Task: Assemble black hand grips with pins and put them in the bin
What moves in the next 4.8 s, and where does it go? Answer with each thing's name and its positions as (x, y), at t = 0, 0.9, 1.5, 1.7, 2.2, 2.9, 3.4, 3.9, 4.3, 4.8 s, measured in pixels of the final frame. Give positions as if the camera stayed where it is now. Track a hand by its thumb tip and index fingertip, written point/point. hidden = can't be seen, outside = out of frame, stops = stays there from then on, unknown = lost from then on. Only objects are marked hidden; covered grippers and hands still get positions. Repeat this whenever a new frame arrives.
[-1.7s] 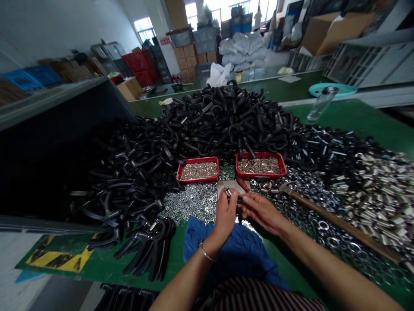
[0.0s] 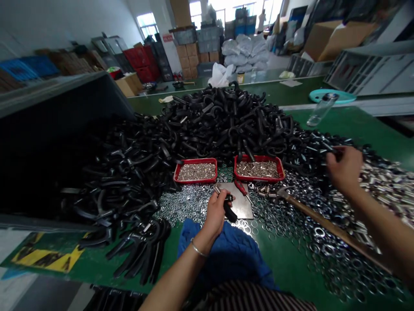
wooden-handled hammer: (327, 225) (327, 225) (327, 225) (327, 225) (327, 225) (327, 225) (327, 225) (327, 225) (328, 224) (317, 221)
black grip handle with metal fitting: (229, 210) (233, 199) (232, 204) (232, 203) (232, 207) (228, 206) (239, 196) (234, 203) stops
left hand: (226, 188)/(228, 192) (234, 190)/(235, 192) (232, 195)/(233, 198) (231, 195)/(233, 199) (232, 198)/(233, 201) (227, 198)/(228, 200) (243, 192)/(239, 188) (248, 168)/(250, 170) (251, 163)/(252, 164) (231, 191)/(234, 187)
right hand: (326, 154)/(327, 148) (241, 199)/(240, 204) (238, 204)/(237, 220) (236, 207)/(237, 215) (238, 207)/(238, 222) (235, 207)/(238, 213) (250, 196)/(249, 194) (280, 207)/(277, 198) (301, 209)/(301, 205) (294, 208)/(299, 217)

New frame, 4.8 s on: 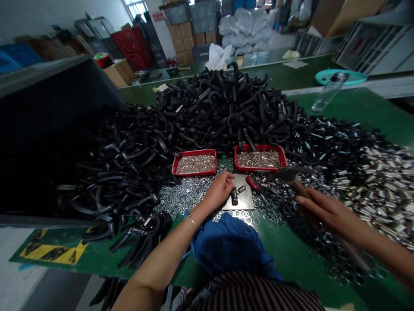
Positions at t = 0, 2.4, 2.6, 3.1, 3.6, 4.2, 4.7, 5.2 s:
wooden-handled hammer: (321, 212) hidden (278, 210) (278, 214) stops
black grip handle with metal fitting: (234, 195) hidden (251, 209) (242, 213) (244, 218) (243, 213) (237, 208) (233, 199)
black hooked grip handle: hidden (220, 128) (222, 194) (222, 211) (225, 218) (227, 202) (236, 190) (226, 187)
left hand: (231, 184)/(233, 179) (223, 126)/(226, 121) (223, 168)/(223, 168) (226, 187)/(228, 191) (231, 188)/(235, 197) (231, 187)/(232, 189) (237, 180)/(237, 180) (244, 154)/(245, 156)

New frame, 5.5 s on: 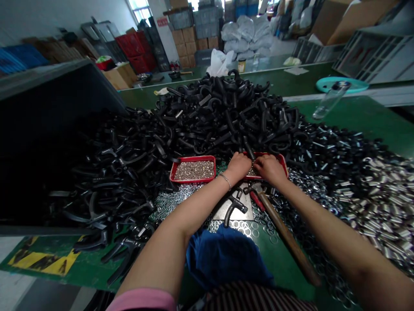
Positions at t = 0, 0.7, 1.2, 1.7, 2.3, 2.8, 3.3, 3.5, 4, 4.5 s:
wooden-handled hammer: (281, 228) (281, 228) (281, 228) (281, 228) (278, 231) (291, 231) (293, 228) (290, 232) (279, 224) (323, 217)
black hooked grip handle: (225, 199) (225, 199) (225, 199) (228, 198) (232, 197) (230, 199) (232, 197) (232, 197) (230, 197) (236, 206)
left hand: (249, 164)/(248, 165) (249, 165)/(248, 167) (226, 182)/(226, 180) (231, 195)/(230, 197) (234, 197)/(233, 199) (233, 214)/(236, 200) (231, 212)/(235, 199) (231, 212)/(235, 199) (231, 211)/(226, 186) (228, 201)/(224, 184)
right hand: (256, 165)/(256, 164) (257, 184)/(254, 184) (244, 186)/(245, 188) (245, 188)/(245, 189) (259, 201)/(269, 198) (269, 204)/(274, 202) (269, 209)/(269, 206) (267, 209)/(271, 210) (253, 213)/(254, 212) (300, 204)/(301, 202)

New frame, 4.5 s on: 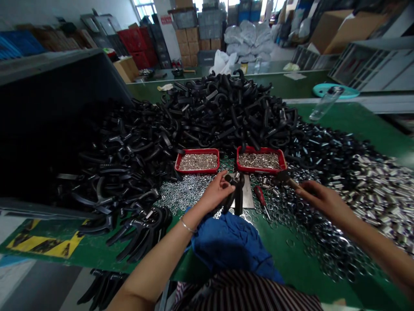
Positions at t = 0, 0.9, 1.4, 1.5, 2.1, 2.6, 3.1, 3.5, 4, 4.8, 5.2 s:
wooden-handled hammer: (317, 204) (329, 208) stops
red-handled screwdriver: (263, 200) (258, 170) (257, 171) (249, 170) (241, 170) (243, 157) (244, 175) (234, 174) (244, 174) (246, 172) (248, 179)
left hand: (232, 188)/(228, 174) (240, 239)/(246, 223) (221, 211)/(220, 209) (230, 197)/(225, 187) (234, 196)/(230, 186) (234, 198)/(231, 187) (234, 198)/(230, 186) (233, 198)/(229, 186) (233, 198)/(229, 186) (232, 197)/(228, 186) (219, 177)/(220, 172)
right hand: (297, 191)/(297, 191) (257, 178)/(261, 175) (255, 174)/(256, 173) (248, 172)/(250, 173) (241, 175)/(243, 177) (245, 159)/(243, 167) (243, 177)/(246, 179) (232, 180)/(236, 181) (241, 175)/(242, 178) (243, 171)/(243, 173) (253, 175)/(258, 172)

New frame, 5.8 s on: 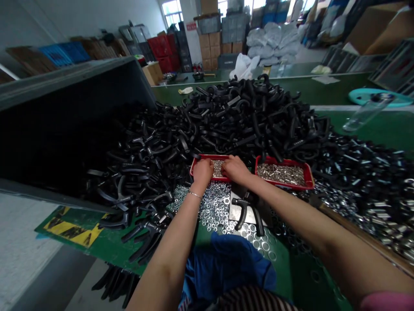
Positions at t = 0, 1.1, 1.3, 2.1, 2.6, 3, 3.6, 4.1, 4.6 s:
wooden-handled hammer: (364, 235) (364, 235) (364, 235) (364, 235) (364, 235) (364, 235) (371, 240) (325, 237) (294, 235)
left hand: (211, 165)/(211, 166) (249, 204)/(247, 204) (251, 205)/(249, 205) (212, 168)/(212, 169) (210, 167)/(211, 168) (212, 167)/(213, 167) (212, 166)/(216, 163) (233, 177)/(234, 174) (235, 188)/(237, 186)
right hand: (224, 172)/(225, 173) (275, 213)/(275, 216) (264, 206)/(265, 208) (250, 205)/(251, 205) (250, 204)/(251, 205) (251, 208)/(248, 204) (345, 230)/(352, 230) (294, 218)/(294, 228) (269, 214)/(272, 226)

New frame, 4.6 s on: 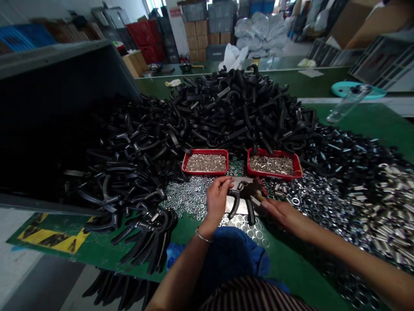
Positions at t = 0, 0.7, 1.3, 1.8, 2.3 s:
wooden-handled hammer: (285, 220) (298, 229) (304, 229) (314, 199) (285, 196)
left hand: (228, 179)/(231, 177) (243, 178)/(245, 181) (245, 181)/(245, 181) (245, 197)/(245, 192) (243, 203)/(243, 197)
right hand: (262, 202)/(265, 213) (284, 200)/(277, 210) (283, 200)/(276, 202) (288, 185)/(282, 191) (264, 183)/(267, 192)

